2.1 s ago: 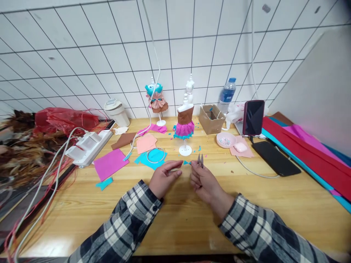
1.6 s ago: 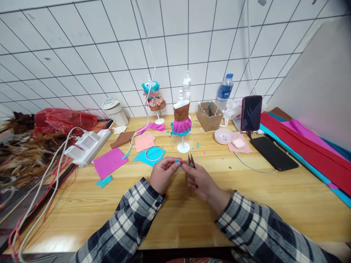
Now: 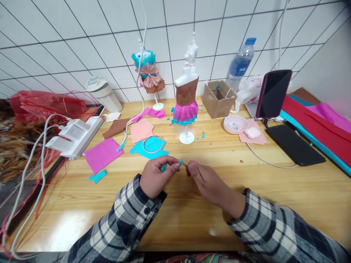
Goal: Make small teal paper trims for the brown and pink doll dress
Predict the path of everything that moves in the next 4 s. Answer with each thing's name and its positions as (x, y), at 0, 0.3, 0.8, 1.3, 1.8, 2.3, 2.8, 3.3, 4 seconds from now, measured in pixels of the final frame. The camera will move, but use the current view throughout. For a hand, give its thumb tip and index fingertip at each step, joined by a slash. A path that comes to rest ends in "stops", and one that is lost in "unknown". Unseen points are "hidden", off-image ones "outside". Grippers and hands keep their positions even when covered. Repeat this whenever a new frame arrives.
black thread snips: (186, 167) (185, 167) (186, 167) (186, 168) (186, 168) (186, 168) (188, 163) (195, 159) (216, 159)
left hand: (181, 166)/(179, 165) (180, 166)/(179, 166) (180, 167)/(180, 167) (181, 168)/(180, 169) (181, 170)/(180, 172) (182, 169)/(182, 170) (182, 165)/(182, 165) (186, 164)/(184, 162) (188, 169)/(183, 166)
right hand: (190, 166)/(190, 178) (188, 168)/(190, 179) (188, 168)/(189, 179) (187, 169)/(189, 179) (186, 170)/(189, 180) (185, 168)/(189, 179) (189, 163)/(191, 175) (193, 162)/(190, 156) (186, 167)/(187, 167)

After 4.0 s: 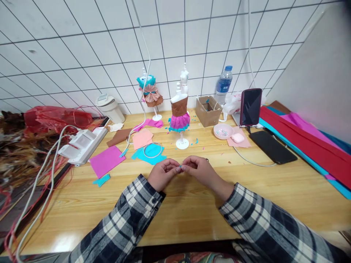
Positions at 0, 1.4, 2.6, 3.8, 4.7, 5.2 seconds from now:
small teal paper strip: (181, 166) (181, 167) (186, 174) (175, 159) (180, 165) (180, 167)
left hand: (183, 168)/(179, 167) (180, 169)/(181, 169) (184, 176)/(185, 176) (176, 162)/(175, 163) (180, 169)/(179, 171) (176, 170)/(175, 173)

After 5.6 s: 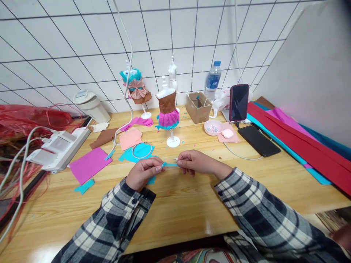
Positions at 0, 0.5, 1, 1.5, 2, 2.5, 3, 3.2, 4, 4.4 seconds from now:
small teal paper strip: (169, 164) (169, 172) (174, 176) (165, 161) (166, 162) (168, 162) (167, 162) (166, 162) (168, 163) (169, 163)
left hand: (163, 167)/(163, 171) (168, 175)/(167, 178) (172, 178)/(172, 179) (163, 163)/(162, 167) (164, 164)/(164, 168) (165, 165)/(164, 169) (164, 165)/(164, 168) (164, 165)/(164, 168) (166, 166)/(166, 169) (167, 167)/(166, 170)
right hand: (176, 165)/(180, 168) (172, 163)/(169, 159) (173, 173)/(172, 173) (177, 165)/(176, 164) (167, 165)/(170, 159) (167, 166)/(167, 162) (169, 167)/(169, 167) (169, 164)/(171, 165) (167, 167)/(166, 159) (168, 167)/(167, 163)

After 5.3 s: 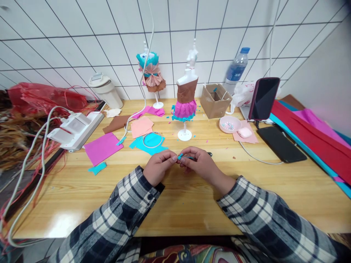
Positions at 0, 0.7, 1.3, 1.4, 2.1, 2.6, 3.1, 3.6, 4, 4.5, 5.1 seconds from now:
left hand: (179, 157)/(179, 163) (180, 157)/(180, 163) (181, 158)/(181, 160) (180, 158)/(181, 161) (181, 157)/(181, 160) (179, 157)/(178, 159) (178, 157)/(178, 159) (180, 158)/(180, 158) (180, 157)/(179, 160) (178, 153)/(178, 155) (182, 157)/(178, 151)
right hand: (180, 159)/(181, 158) (179, 159)/(178, 158) (180, 157)/(183, 157) (181, 159)/(181, 157) (181, 158)/(183, 157) (180, 157)/(180, 156) (182, 158)/(181, 159) (183, 160)/(183, 160) (182, 160)/(182, 159) (187, 155)/(182, 155) (186, 156)/(183, 153)

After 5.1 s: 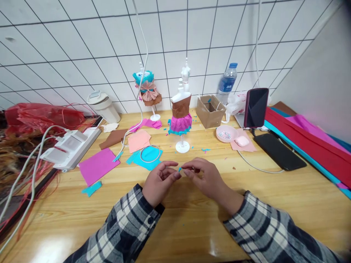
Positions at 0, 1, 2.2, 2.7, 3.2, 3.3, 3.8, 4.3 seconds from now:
left hand: (181, 173)/(177, 166) (178, 172)/(179, 173) (177, 173)/(179, 175) (176, 172)/(177, 173) (177, 173)/(178, 176) (177, 173)/(177, 176) (176, 168)/(180, 179) (178, 172)/(179, 176)
right hand: (185, 171)/(182, 168) (184, 174)/(185, 175) (181, 175)/(184, 174) (182, 172)/(183, 173) (181, 174)/(181, 172) (181, 173)/(181, 174) (184, 174)/(180, 174) (186, 171)/(185, 170)

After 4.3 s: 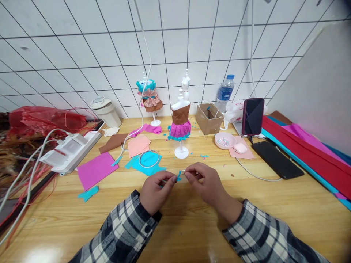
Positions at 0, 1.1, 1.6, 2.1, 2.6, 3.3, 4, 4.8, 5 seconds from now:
small teal paper strip: (179, 176) (180, 178) (179, 180) (181, 182) (179, 180) (179, 178) (178, 184) (178, 184) (179, 180)
left hand: (177, 178)/(177, 182) (180, 182)/(177, 183) (182, 183)/(177, 185) (179, 183)/(180, 180) (177, 178)/(175, 181) (179, 178)/(176, 180) (179, 180)/(178, 180) (181, 185)/(177, 164) (182, 184)/(176, 164)
right hand: (185, 177)/(184, 176) (181, 181)/(183, 184) (182, 180)/(182, 179) (182, 183)/(180, 182) (183, 178)/(182, 178) (181, 180)/(181, 180) (181, 182)/(181, 183) (182, 182)/(181, 182) (182, 178)/(183, 179)

